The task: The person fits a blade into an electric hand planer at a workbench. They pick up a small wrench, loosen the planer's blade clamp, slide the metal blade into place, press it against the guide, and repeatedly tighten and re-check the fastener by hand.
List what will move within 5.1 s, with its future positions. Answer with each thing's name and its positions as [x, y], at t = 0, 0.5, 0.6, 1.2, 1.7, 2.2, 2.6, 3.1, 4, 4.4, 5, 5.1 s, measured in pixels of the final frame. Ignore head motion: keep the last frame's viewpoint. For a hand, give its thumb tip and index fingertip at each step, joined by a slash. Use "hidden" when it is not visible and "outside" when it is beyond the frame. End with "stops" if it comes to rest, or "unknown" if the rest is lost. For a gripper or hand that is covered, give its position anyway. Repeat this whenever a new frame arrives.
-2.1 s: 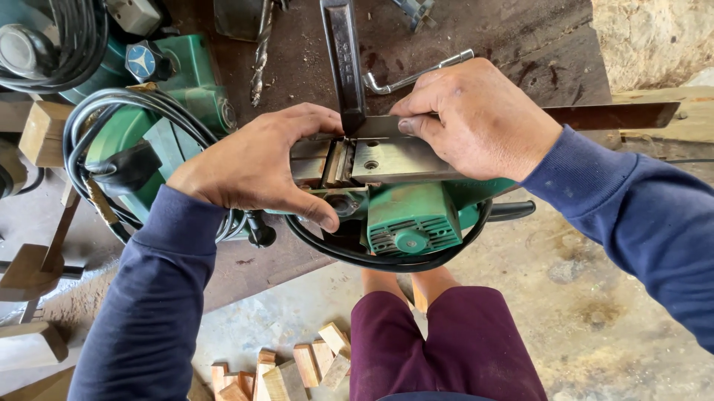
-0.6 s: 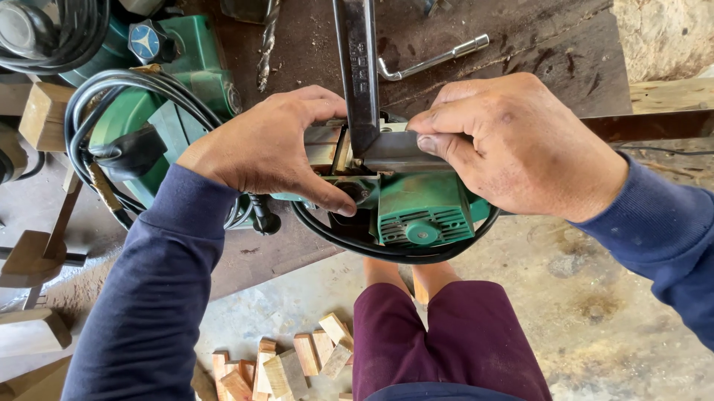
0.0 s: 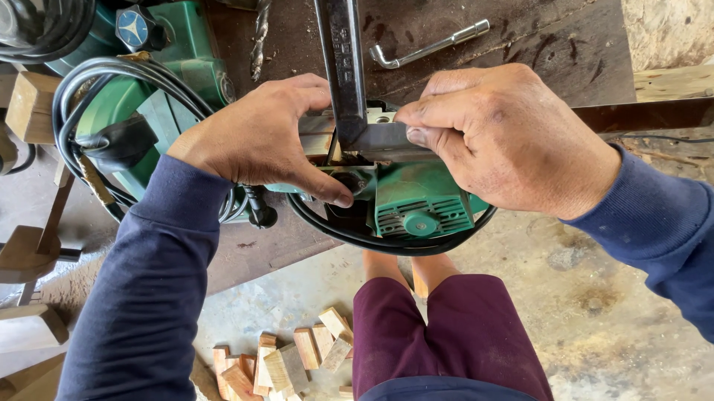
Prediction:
metal try square with black handle: [383, 139] [380, 141] [380, 141] [380, 139] [380, 142] [382, 140] [382, 141] [379, 144] [387, 108] [384, 107] [394, 102] [392, 105]
left hand: [341, 204]/[350, 118] [340, 203]/[343, 124] [340, 203]/[345, 124] [340, 203]/[346, 120] [341, 204]/[350, 118] [337, 205]/[346, 126] [335, 206]/[346, 126] [336, 203]/[352, 110] [336, 207]/[343, 105] [335, 209]/[339, 106] [337, 207]/[347, 106] [344, 194]/[347, 106]
right hand: [415, 138]/[405, 124] [418, 141]/[398, 127] [419, 141]/[399, 127] [419, 136]/[399, 125] [419, 137]/[402, 128] [418, 135]/[404, 125] [418, 136]/[403, 126] [418, 136]/[402, 128] [417, 109]/[411, 92] [412, 107]/[404, 92] [420, 99]/[412, 90] [423, 98]/[414, 89]

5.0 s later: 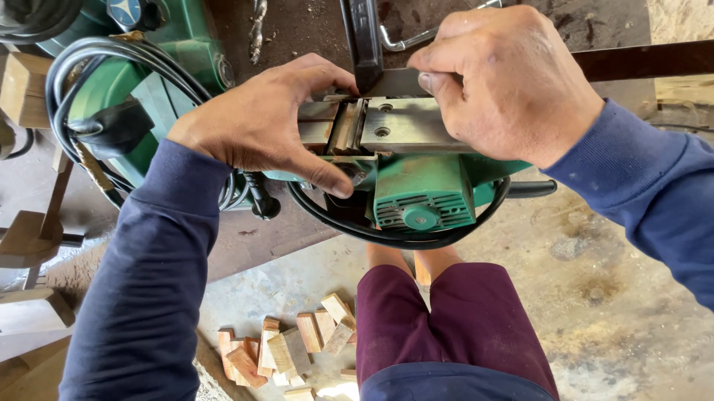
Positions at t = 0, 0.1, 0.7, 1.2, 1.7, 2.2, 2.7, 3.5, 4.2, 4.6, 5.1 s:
metal try square with black handle: [397, 82] [395, 85] [394, 92] [394, 111] [389, 125] [394, 118] [392, 90] [390, 83] [392, 88] [398, 123] [381, 126]
left hand: [338, 192]/[349, 88] [345, 179]/[349, 88] [337, 155]/[346, 95] [338, 156]/[352, 103] [338, 159]/[352, 110] [342, 158]/[348, 104] [342, 191]/[345, 87] [342, 184]/[339, 74] [346, 182]/[343, 81] [344, 184]/[350, 92] [342, 184]/[361, 113]
right hand: [425, 79]/[417, 70] [428, 77]/[419, 68] [428, 84]/[416, 76] [431, 104]/[418, 95] [433, 123]/[417, 111] [437, 116]/[421, 104] [423, 92]/[417, 76] [417, 81]/[416, 64] [419, 90]/[417, 71] [428, 117]/[426, 104] [414, 122]/[406, 112]

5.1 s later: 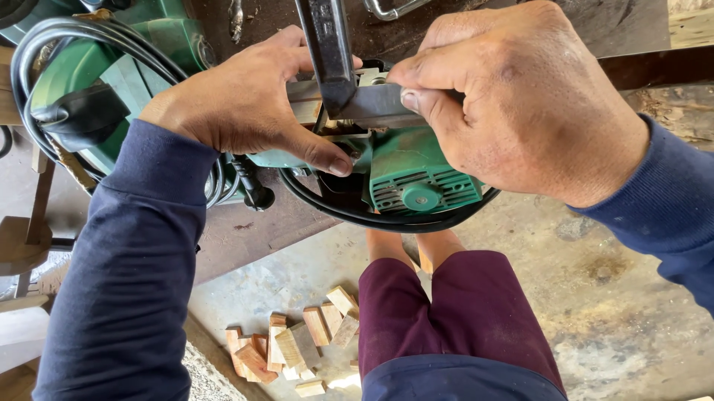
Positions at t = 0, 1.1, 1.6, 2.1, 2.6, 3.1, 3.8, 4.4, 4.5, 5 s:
metal try square with black handle: [376, 104] [381, 99] [381, 107] [381, 112] [382, 114] [396, 132] [396, 134] [398, 72] [400, 72] [405, 75]
green electric planer with steel sole plate: [407, 140] [412, 141] [412, 147] [412, 151] [412, 153] [416, 152] [418, 151] [420, 152] stops
left hand: [338, 172]/[355, 95] [343, 169]/[354, 58] [339, 156]/[362, 70] [342, 143]/[362, 81] [339, 149]/[357, 76] [321, 134]/[360, 78] [330, 137]/[358, 82] [347, 152]/[350, 63] [351, 153]/[349, 64] [353, 151]/[346, 76]
right hand: [412, 97]/[403, 87] [437, 92]/[424, 83] [445, 109]/[415, 93] [443, 113]/[417, 100] [442, 115]/[420, 105] [452, 130]/[429, 120] [458, 134]/[427, 118] [443, 64]/[425, 54] [447, 62]/[427, 51] [439, 64]/[429, 49]

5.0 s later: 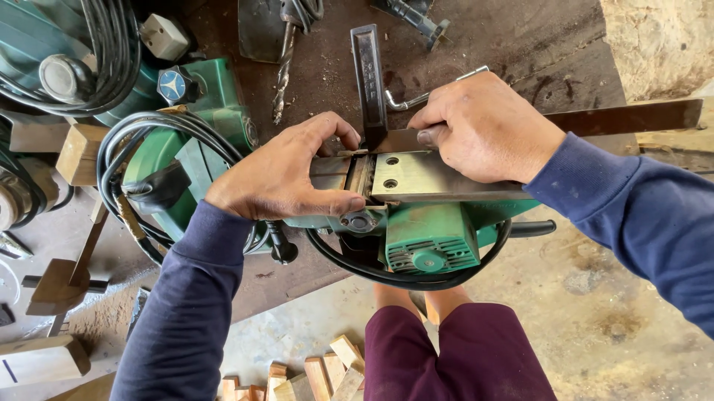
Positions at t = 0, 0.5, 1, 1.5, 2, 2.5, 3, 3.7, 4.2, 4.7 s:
metal try square with black handle: [400, 140] [424, 102] [433, 91] stops
green electric planer with steel sole plate: [417, 205] [419, 207] [416, 208] [413, 203] [416, 202] [416, 203] [410, 201] [408, 202] stops
left hand: [359, 205]/[353, 144] [360, 202]/[351, 144] [356, 201]/[347, 140] [357, 199]/[340, 141] [358, 197]/[341, 142] [360, 197]/[342, 144] [359, 223]/[358, 137] [359, 234]/[362, 143] stops
right hand: [427, 135]/[418, 124] [444, 103]/[439, 94] [400, 134]/[390, 130] [382, 139]/[384, 142] [382, 139]/[384, 142] [384, 139]/[386, 142] [386, 141]/[383, 138] [379, 149]/[378, 141] [367, 156]/[375, 148] [351, 177]/[350, 164]

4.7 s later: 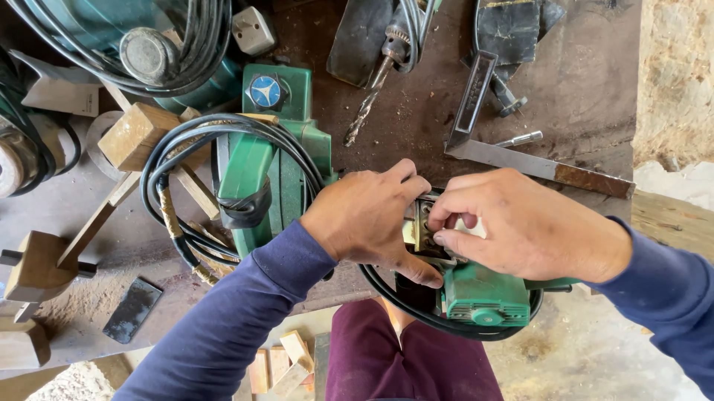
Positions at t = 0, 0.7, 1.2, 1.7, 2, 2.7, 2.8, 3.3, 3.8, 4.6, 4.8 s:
metal try square with black handle: [486, 154] [486, 154] [486, 154] [481, 146] [474, 158] [465, 191] [461, 191] stops
left hand: [434, 291]/[411, 201] [434, 288]/[416, 191] [435, 289]/[423, 188] [432, 289]/[422, 177] [433, 285]/[423, 187] [433, 272]/[418, 185] [431, 271]/[418, 186] [427, 252]/[419, 187] [428, 252]/[414, 196] stops
right hand: [438, 237]/[432, 221] [431, 243]/[432, 232] [504, 148]/[531, 125] [492, 170]/[510, 141] [486, 173]/[504, 151] [489, 204]/[498, 192] [486, 203]/[495, 192] [482, 205]/[491, 192] stops

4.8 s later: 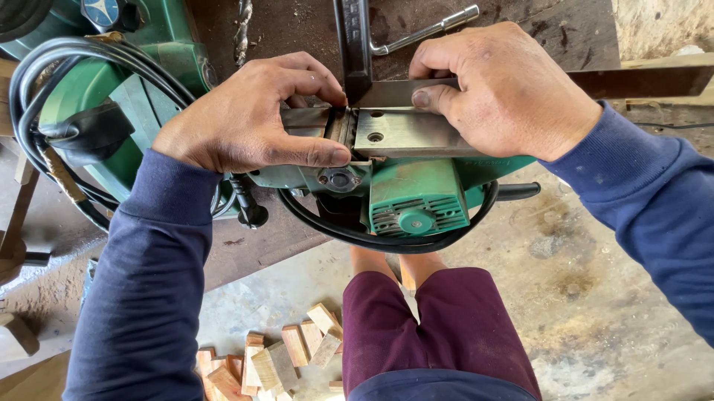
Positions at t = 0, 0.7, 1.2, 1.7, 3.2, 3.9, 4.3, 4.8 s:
metal try square with black handle: [390, 94] [388, 92] [385, 92] [382, 92] [384, 90] [389, 94] [388, 93] [396, 112]
left hand: [343, 161]/[334, 106] [333, 195]/[334, 93] [333, 193]/[331, 97] [332, 192]/[326, 98] [334, 191]/[325, 95] [337, 194]/[334, 97] [335, 192]/[332, 88] [335, 193]/[333, 102]
right hand: [413, 100]/[421, 80] [412, 99]/[417, 81] [410, 99]/[416, 82] [407, 98]/[414, 85] [405, 102]/[413, 84] [414, 100]/[422, 87] [413, 102]/[421, 85] [423, 119]/[431, 102]

